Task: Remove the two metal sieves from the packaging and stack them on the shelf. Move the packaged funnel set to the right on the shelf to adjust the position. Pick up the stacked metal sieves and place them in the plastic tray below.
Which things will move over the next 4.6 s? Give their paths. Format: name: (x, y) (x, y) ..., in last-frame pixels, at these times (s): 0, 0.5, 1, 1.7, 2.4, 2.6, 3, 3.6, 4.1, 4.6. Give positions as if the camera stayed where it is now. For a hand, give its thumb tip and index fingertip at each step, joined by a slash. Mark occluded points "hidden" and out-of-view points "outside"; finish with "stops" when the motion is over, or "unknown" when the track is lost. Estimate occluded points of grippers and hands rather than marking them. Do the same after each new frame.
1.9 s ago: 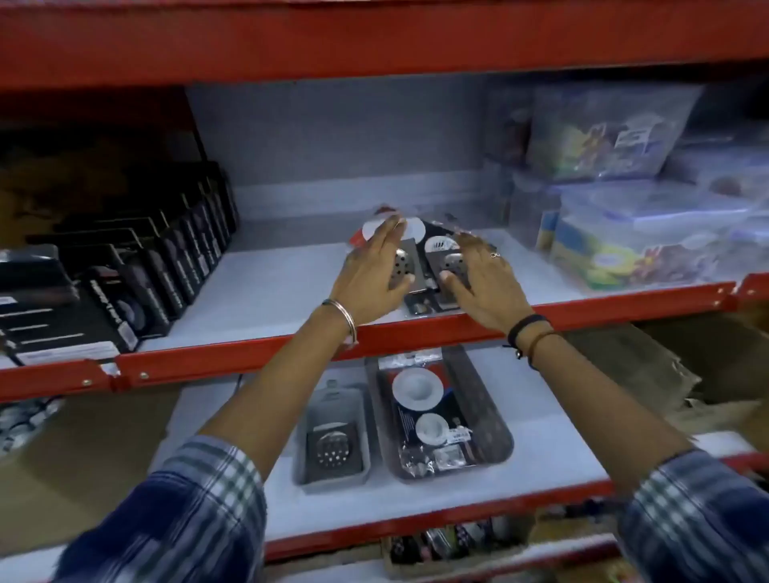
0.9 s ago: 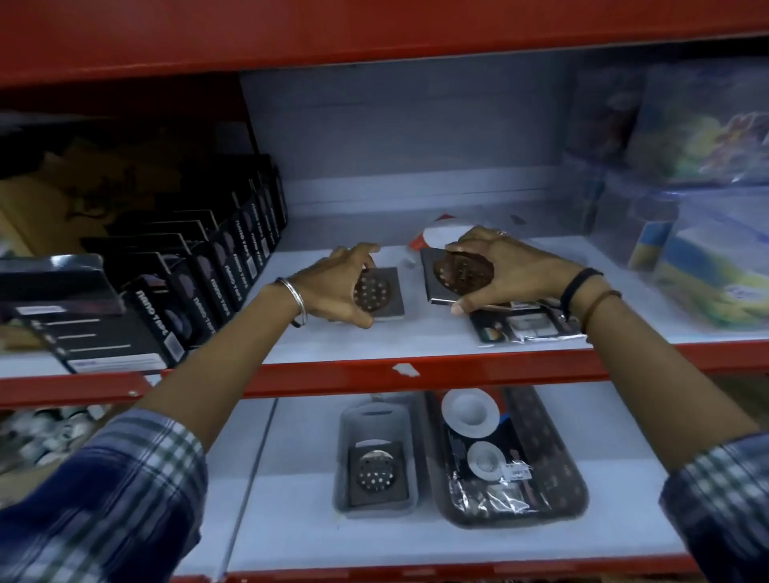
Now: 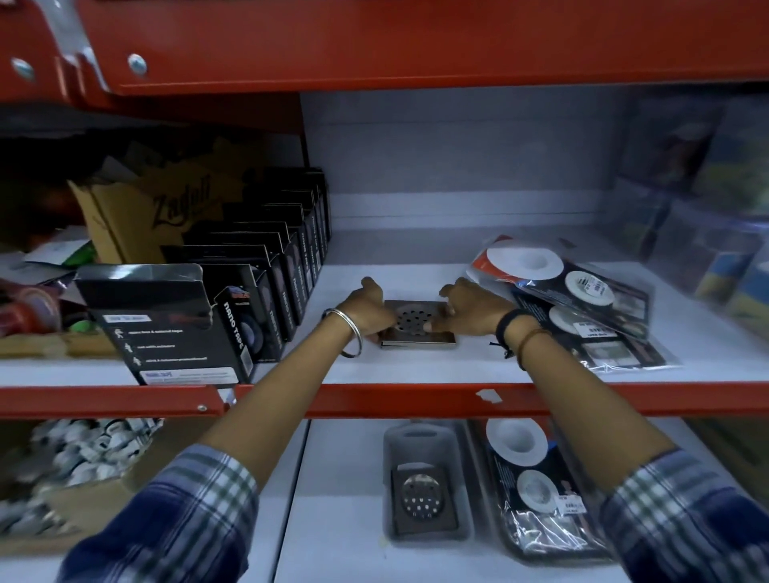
square metal sieve: (416, 320) (421, 322) (421, 322) (421, 322) (421, 322) (420, 324) (417, 318) (443, 505) (415, 485) (422, 519)
packaged white funnel set: (565, 282) (560, 276) (573, 266) (571, 306) stops
left hand: (396, 319)/(365, 280) (487, 285)/(454, 264) (560, 269)/(551, 263) (543, 299)/(514, 297) (397, 327)/(372, 301) (370, 350)/(350, 314) (366, 349)/(348, 307) (364, 348)/(339, 298) stops
right hand: (419, 326)/(438, 308) (525, 258)/(533, 248) (612, 256)/(635, 276) (610, 310)/(619, 306) (460, 338)/(463, 298) (422, 347)/(430, 294) (415, 346)/(417, 292) (459, 565)/(428, 483) (421, 521)/(421, 447) (456, 475)/(438, 406)

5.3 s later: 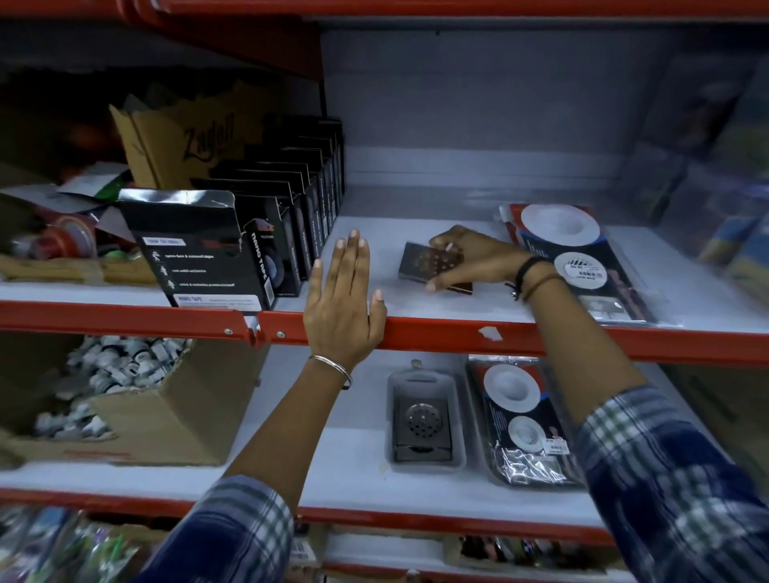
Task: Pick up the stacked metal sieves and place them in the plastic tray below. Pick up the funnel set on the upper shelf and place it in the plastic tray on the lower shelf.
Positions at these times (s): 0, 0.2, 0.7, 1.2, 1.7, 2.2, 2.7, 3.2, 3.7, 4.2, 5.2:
square metal sieve: (433, 264) (459, 319) (421, 423) (421, 433) (428, 435) stops
packaged white funnel set: (576, 261) (576, 261) (576, 261) (576, 261) (576, 261) (584, 258) (658, 367) (593, 495) (553, 442) (555, 436) (555, 436)
packaged white funnel set: hidden hidden hidden hidden hidden hidden hidden (579, 271) (579, 271) (582, 269) (615, 506)
left hand: (374, 288)/(354, 240) (375, 288)/(356, 242) (373, 288)/(355, 242) (371, 291)/(355, 243) (492, 263)/(480, 234) (559, 245)/(530, 251) (608, 391)/(605, 376) (570, 543)/(542, 501) (530, 436)/(512, 435) (586, 252)/(529, 259) (616, 577)/(563, 518)
right hand: (425, 289)/(431, 258) (481, 368)/(439, 300) (418, 452)/(413, 394) (415, 435)/(417, 412) (605, 289)/(595, 275) (637, 247)/(640, 245) (738, 371)/(734, 348) (653, 510)/(654, 481) (603, 428)/(606, 420) (619, 276)/(639, 268) (701, 562)/(704, 511)

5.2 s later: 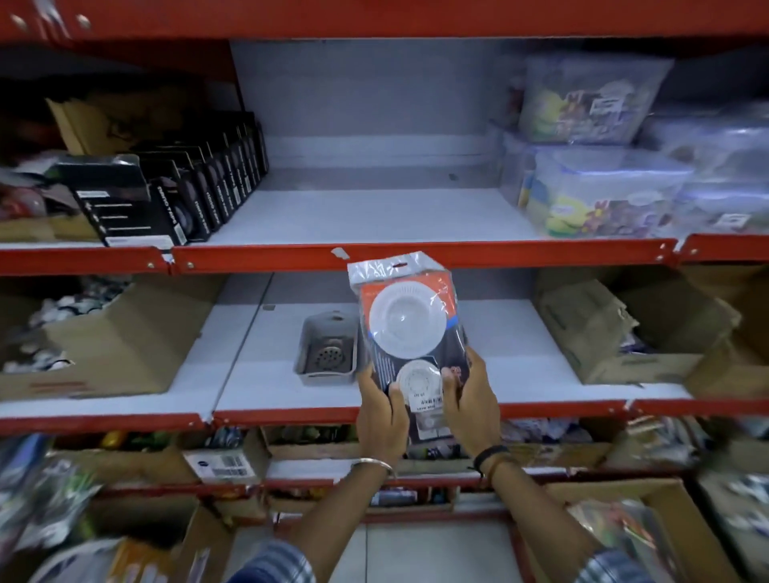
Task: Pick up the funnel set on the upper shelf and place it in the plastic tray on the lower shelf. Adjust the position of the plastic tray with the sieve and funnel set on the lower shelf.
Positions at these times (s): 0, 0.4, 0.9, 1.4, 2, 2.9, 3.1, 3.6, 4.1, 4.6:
packaged white funnel set: (415, 355) (419, 342) (414, 337) (416, 337) stops
small gray plastic tray: (328, 347) (328, 347) (328, 347) (328, 347) (328, 347) (328, 347) (328, 347) (328, 347) (330, 347) (329, 370)
left hand: (396, 383)/(375, 360) (407, 373)/(383, 343) (367, 348)/(360, 334) (320, 371)/(326, 335) (321, 378)/(330, 335) (369, 336)/(364, 323) (409, 347)/(395, 340) (407, 350)/(389, 327) (340, 371)/(337, 377) (335, 405)/(338, 406)
right hand: (446, 369)/(462, 347) (450, 345)/(460, 333) (421, 328)/(435, 317) (339, 362)/(336, 333) (337, 373)/(334, 339) (391, 324)/(411, 305) (421, 332)/(442, 345) (431, 338)/(452, 334) (399, 381)/(399, 379) (397, 405)/(394, 404)

